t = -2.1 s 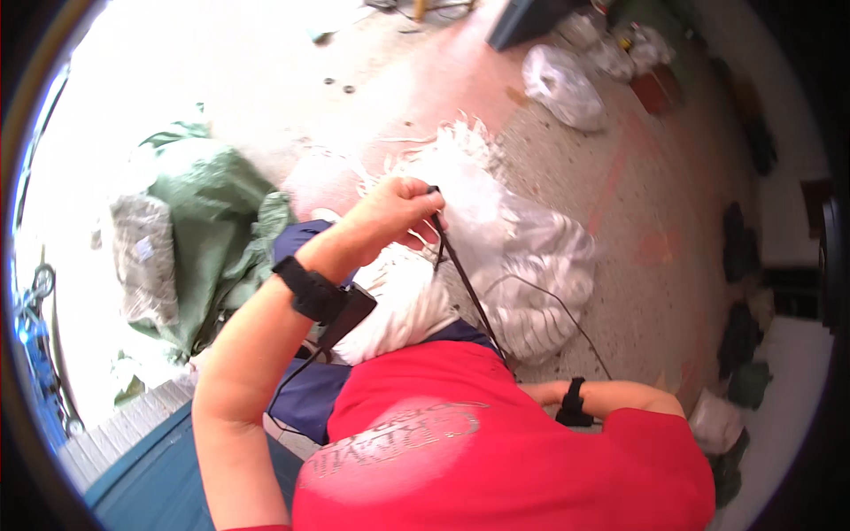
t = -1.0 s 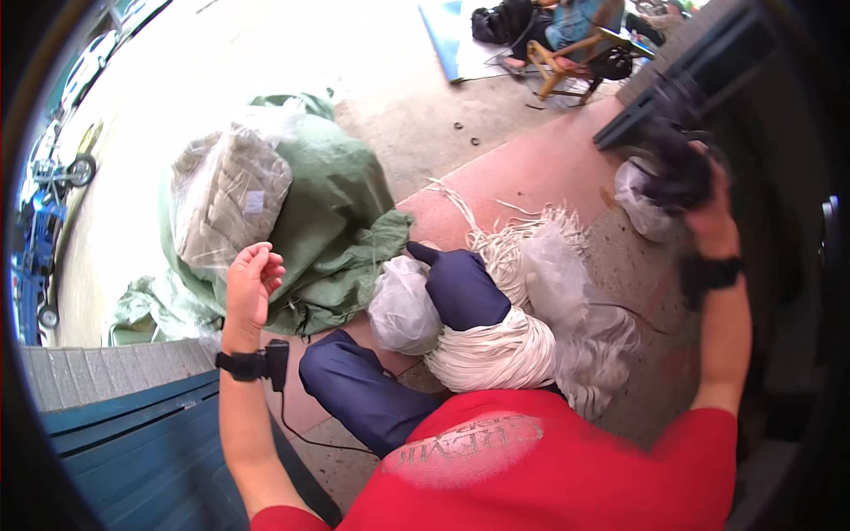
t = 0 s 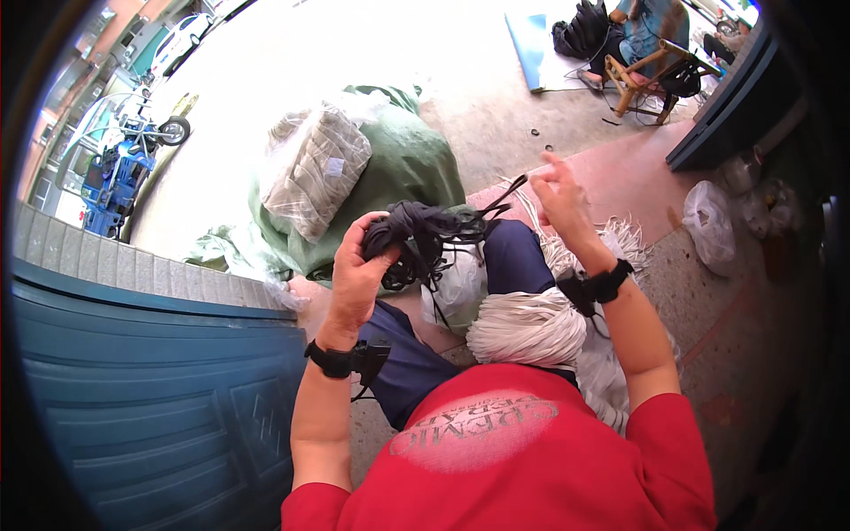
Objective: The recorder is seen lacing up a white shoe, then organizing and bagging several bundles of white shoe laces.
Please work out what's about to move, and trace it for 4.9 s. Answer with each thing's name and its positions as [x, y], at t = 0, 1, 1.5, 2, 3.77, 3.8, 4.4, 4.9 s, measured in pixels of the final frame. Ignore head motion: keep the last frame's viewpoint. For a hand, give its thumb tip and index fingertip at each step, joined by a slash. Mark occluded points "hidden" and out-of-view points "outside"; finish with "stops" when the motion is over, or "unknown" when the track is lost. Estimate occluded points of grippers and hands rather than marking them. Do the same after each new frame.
bundle of black shoelaces: [414, 239] [418, 248] [417, 257] [420, 259] [370, 208] [369, 208] [369, 102] [369, 221]
left hand: [401, 249]/[390, 216] [413, 268]/[399, 233] [407, 256]/[398, 238] [414, 267]/[407, 235] [350, 211]/[357, 193] [351, 213]/[357, 195] [185, 250]/[182, 236] [197, 378]/[192, 370]
right hand: [527, 181]/[538, 162] [420, 271]/[430, 249] [431, 273]/[437, 243] [432, 269]/[436, 261] [373, 240]/[358, 199] [371, 235]/[362, 213] [545, 59]/[548, 50] [549, 104]/[554, 101]

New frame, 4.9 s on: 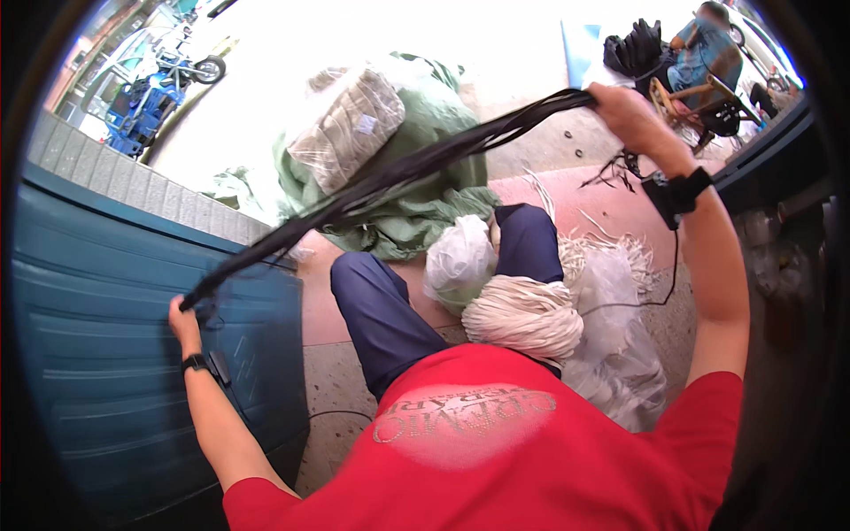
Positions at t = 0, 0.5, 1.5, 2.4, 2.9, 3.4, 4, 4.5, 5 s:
bundle of black shoelaces: [392, 175] [435, 264] [491, 246] [188, 288] [243, 318] [250, 272] [248, 272] [323, 239] [399, 263]
single black shoelace: hidden hidden hidden [647, 314] [681, 371] [707, 431] [629, 405] [614, 393] hidden
left hand: [187, 307]/[183, 299] [354, 285]/[347, 264] [464, 263]/[459, 270] [145, 299]/[147, 311] [184, 285]/[183, 296] [195, 233]/[193, 243] [192, 246]/[194, 250] [306, 216]/[324, 214] [400, 267]/[412, 267]
right hand: [590, 101]/[595, 100] [527, 233]/[522, 225] [473, 256]/[473, 276] [806, 299]/[807, 307] unknown

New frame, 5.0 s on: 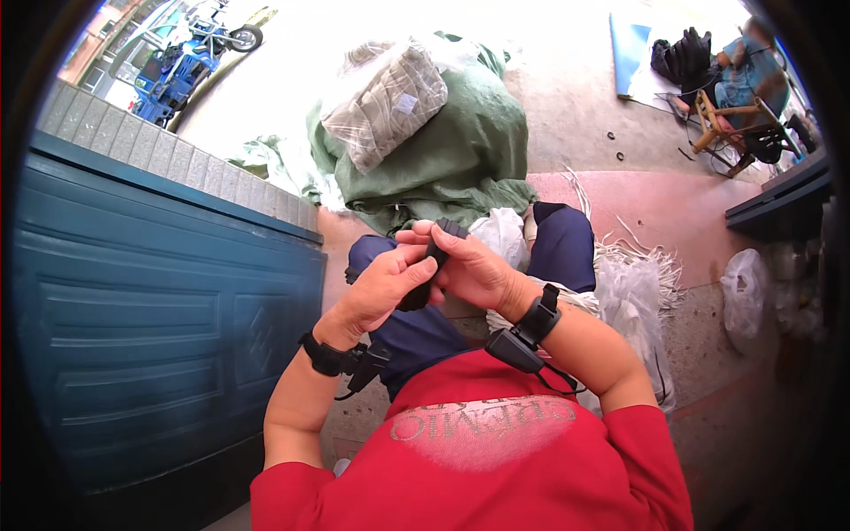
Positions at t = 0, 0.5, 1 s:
bundle of black shoelaces: [432, 259] [453, 250] [454, 256]
left hand: [434, 264]/[445, 263] [441, 250]/[443, 245] [433, 249]/[439, 247]
right hand: [447, 222]/[414, 235] [459, 225]/[439, 229] [457, 226]/[443, 242]

